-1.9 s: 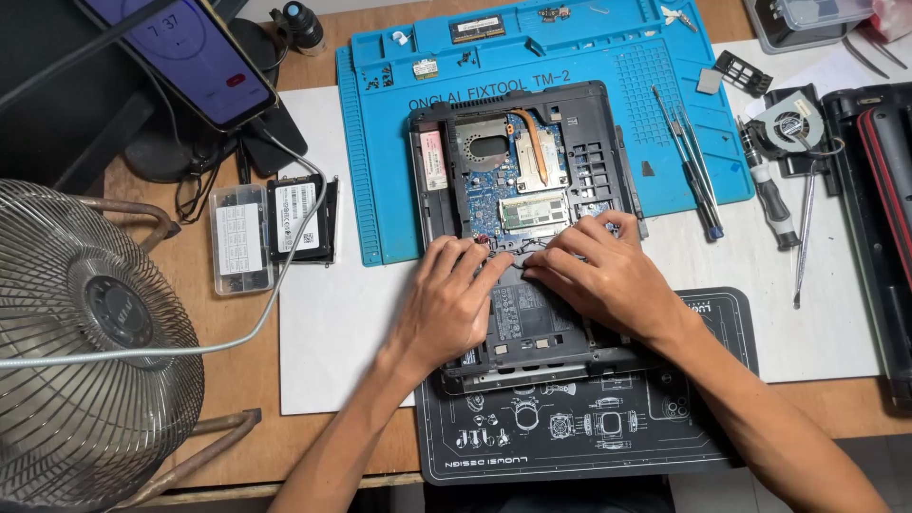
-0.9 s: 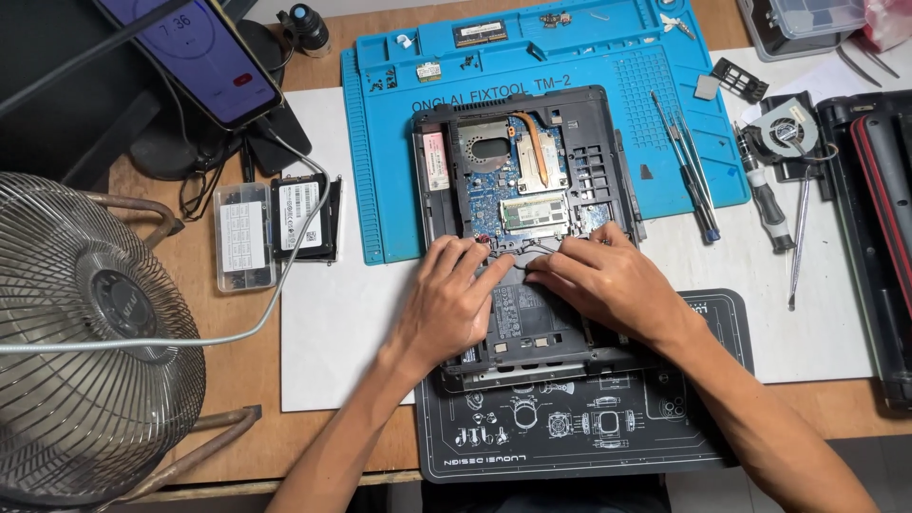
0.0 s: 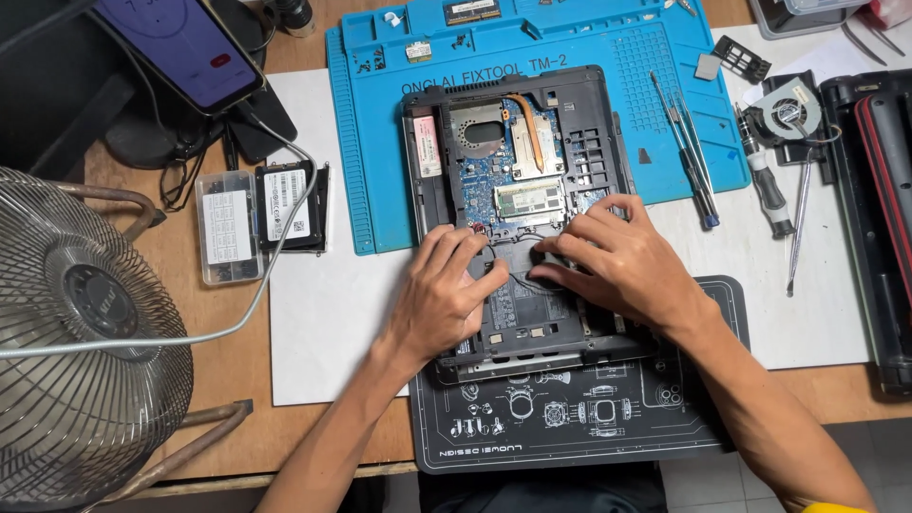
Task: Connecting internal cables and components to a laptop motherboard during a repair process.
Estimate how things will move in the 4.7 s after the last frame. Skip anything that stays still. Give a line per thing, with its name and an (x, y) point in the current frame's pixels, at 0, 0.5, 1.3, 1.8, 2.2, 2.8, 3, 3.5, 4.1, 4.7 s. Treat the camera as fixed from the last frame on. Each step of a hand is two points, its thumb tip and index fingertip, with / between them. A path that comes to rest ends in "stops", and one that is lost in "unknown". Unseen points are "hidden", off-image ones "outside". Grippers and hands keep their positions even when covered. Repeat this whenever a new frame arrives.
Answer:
left hand: (462, 276)/(499, 270) (467, 278)/(500, 277) (479, 275)/(506, 280) (477, 276)/(508, 279) (474, 278)/(510, 277) (475, 277)/(507, 278) (477, 276)/(506, 279) (475, 275)/(501, 283) (482, 275)/(503, 276) (483, 270)/(516, 267)
right hand: (539, 265)/(542, 250) (549, 243)/(550, 239) (537, 245)/(537, 236) (540, 259)/(549, 248) (542, 256)/(548, 250) (540, 233)/(538, 239) (540, 244)/(544, 239) (538, 233)/(540, 229) (540, 244)/(549, 220) (635, 180)/(630, 179)

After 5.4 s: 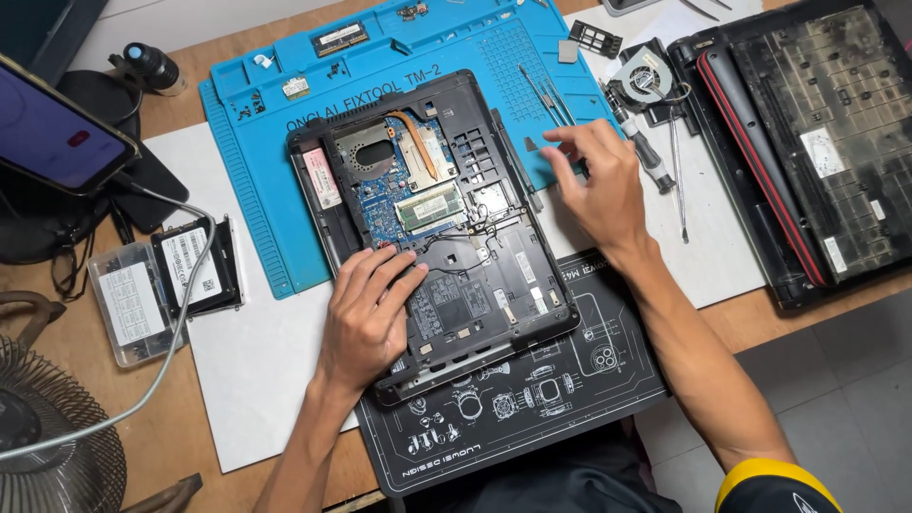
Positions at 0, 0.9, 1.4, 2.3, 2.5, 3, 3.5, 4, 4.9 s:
black plastic spudger: (517, 160) (523, 158) (557, 131) (456, 231) (459, 269) (461, 270) (460, 267) (459, 244) (449, 279)
thin black internal cable: (453, 238) (453, 238) (453, 238) (442, 254) (424, 262) (423, 260) (424, 258) (427, 260) (419, 264)
left hand: (391, 289)/(427, 273) (375, 289)/(418, 279) (374, 295)/(419, 269) (362, 285)/(415, 275) (363, 287)/(416, 275) (364, 288)/(398, 264) (359, 277)/(388, 265) stops
right hand: (546, 147)/(546, 135) (536, 192)/(523, 153) (516, 173)/(526, 149) (428, 249)/(426, 238) (427, 269)/(421, 269) (428, 269)/(422, 271) (430, 267)/(427, 268) (423, 255)/(428, 247) (419, 274)/(412, 272)

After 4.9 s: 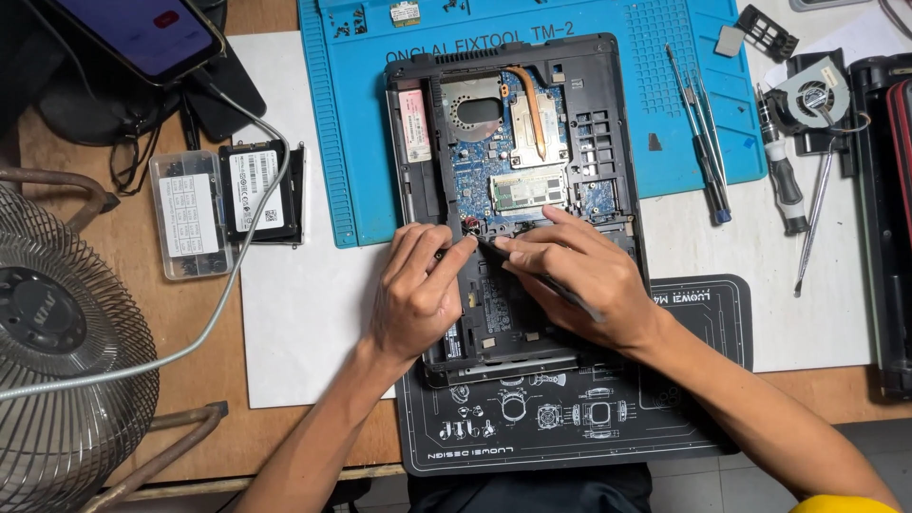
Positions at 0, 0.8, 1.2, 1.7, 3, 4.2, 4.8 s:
black plastic spudger: (543, 281) (578, 239) (547, 261) (550, 255) (559, 286) (554, 293) (548, 290)
thin black internal cable: (492, 245) (504, 240) (503, 247) (501, 243) (516, 234) stops
right hand: (508, 266)/(506, 263) (526, 233)/(537, 231) (520, 250)/(521, 250) (526, 239)/(527, 240) (532, 263)/(527, 260) (527, 270)/(520, 272) (522, 270)/(517, 271)

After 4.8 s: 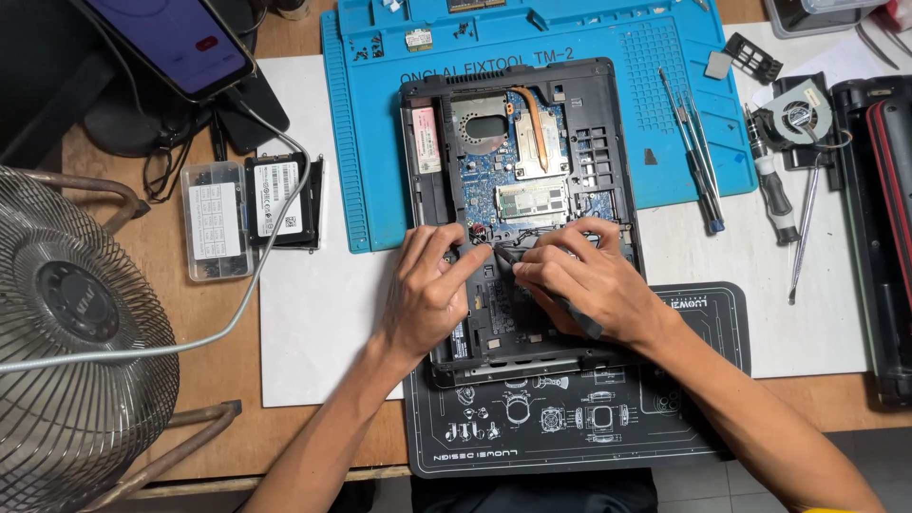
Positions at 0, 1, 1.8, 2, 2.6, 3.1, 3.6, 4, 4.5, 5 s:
black plastic spudger: (550, 292) (561, 257) (558, 244) (560, 251) (548, 262) (550, 259) (558, 255) (560, 255) (562, 255) (583, 256)
thin black internal cable: (524, 237) (516, 247) (519, 240) (515, 244) (509, 250) (507, 251) (512, 248) (514, 248) (515, 247) (523, 243)
left hand: (446, 256)/(486, 258) (441, 261)/(488, 259) (444, 261)/(490, 258) (443, 262)/(491, 259) (443, 259)/(490, 260) (443, 261)/(492, 257) (449, 259)/(501, 248) stops
right hand: (526, 273)/(521, 274) (527, 258)/(529, 257) (533, 230)/(549, 261) (532, 241)/(556, 273) (527, 271)/(539, 275) (529, 278)/(545, 279) (533, 266)/(552, 279) (535, 260)/(552, 276) (534, 263)/(552, 277) (543, 253)/(570, 280)

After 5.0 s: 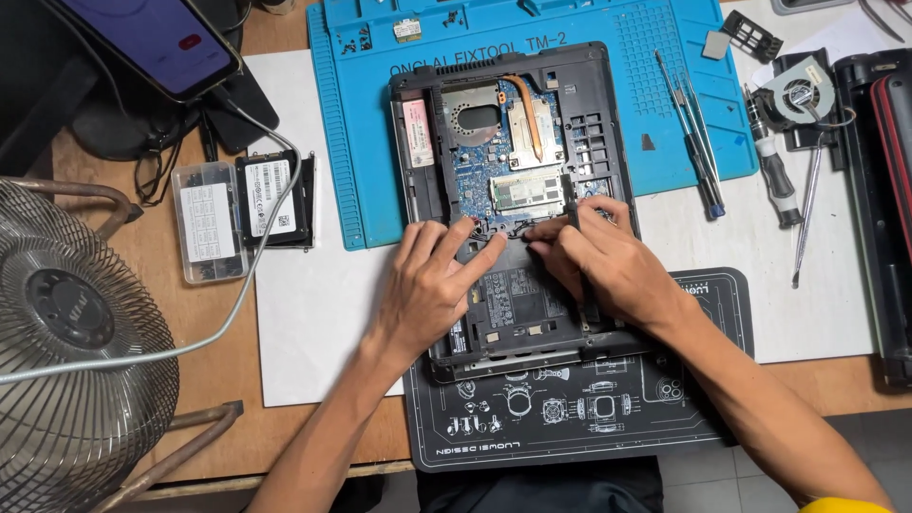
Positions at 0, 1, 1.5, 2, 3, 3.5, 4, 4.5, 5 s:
black plastic spudger: (580, 247) (584, 229) (576, 231) (579, 233) (603, 214) (602, 220) (600, 235) (598, 229) (592, 233)
thin black internal cable: (519, 235) (523, 228) (523, 227) (526, 225) (536, 217) (537, 220) (539, 227) (538, 224) (536, 231)
left hand: (447, 254)/(502, 242) (449, 255)/(508, 239) (452, 253)/(509, 241) (451, 255)/(511, 238) (503, 251)/(517, 249) (493, 261)/(517, 250) (491, 255)/(521, 236) (490, 252)/(525, 227) (485, 251)/(524, 231)
right hand: (540, 244)/(567, 270) (546, 232)/(563, 245) (542, 235)/(566, 254) (542, 230)/(568, 257) (563, 202)/(558, 193) (567, 216)/(563, 218) (575, 226)/(567, 224) (570, 224)/(564, 222) (558, 229)/(558, 229)

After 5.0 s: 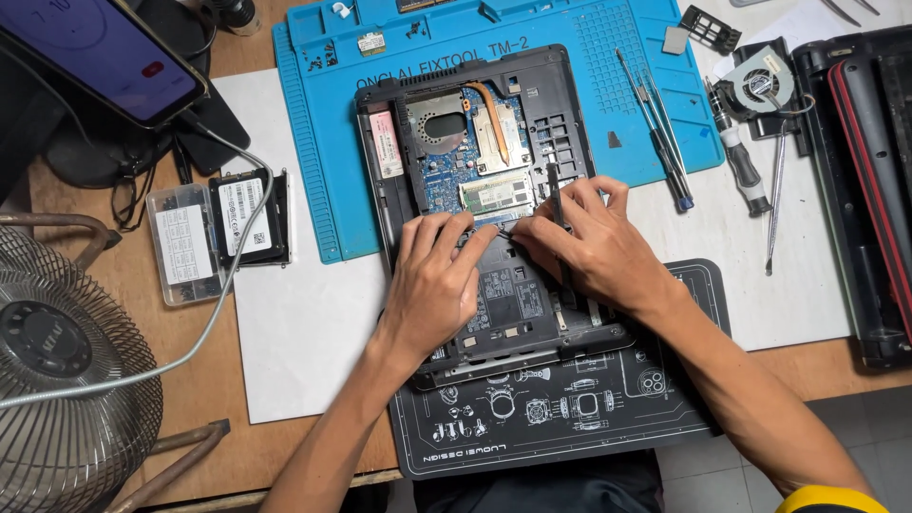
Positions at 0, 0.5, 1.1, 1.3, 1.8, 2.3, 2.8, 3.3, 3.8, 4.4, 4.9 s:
black plastic spudger: (561, 232) (555, 225) (546, 225) (546, 230) (549, 231) (561, 221) (561, 220) (567, 221) (573, 220) (606, 245) (582, 227)
right hand: (528, 230)/(528, 230) (525, 227)/(532, 229) (522, 229)/(531, 236) (521, 232)/(529, 236) (527, 230)/(532, 237) (526, 222)/(532, 223) (530, 209)/(533, 216) (536, 210)/(537, 215) (534, 209)/(531, 212) (588, 201)/(594, 199) (537, 222)/(540, 215)

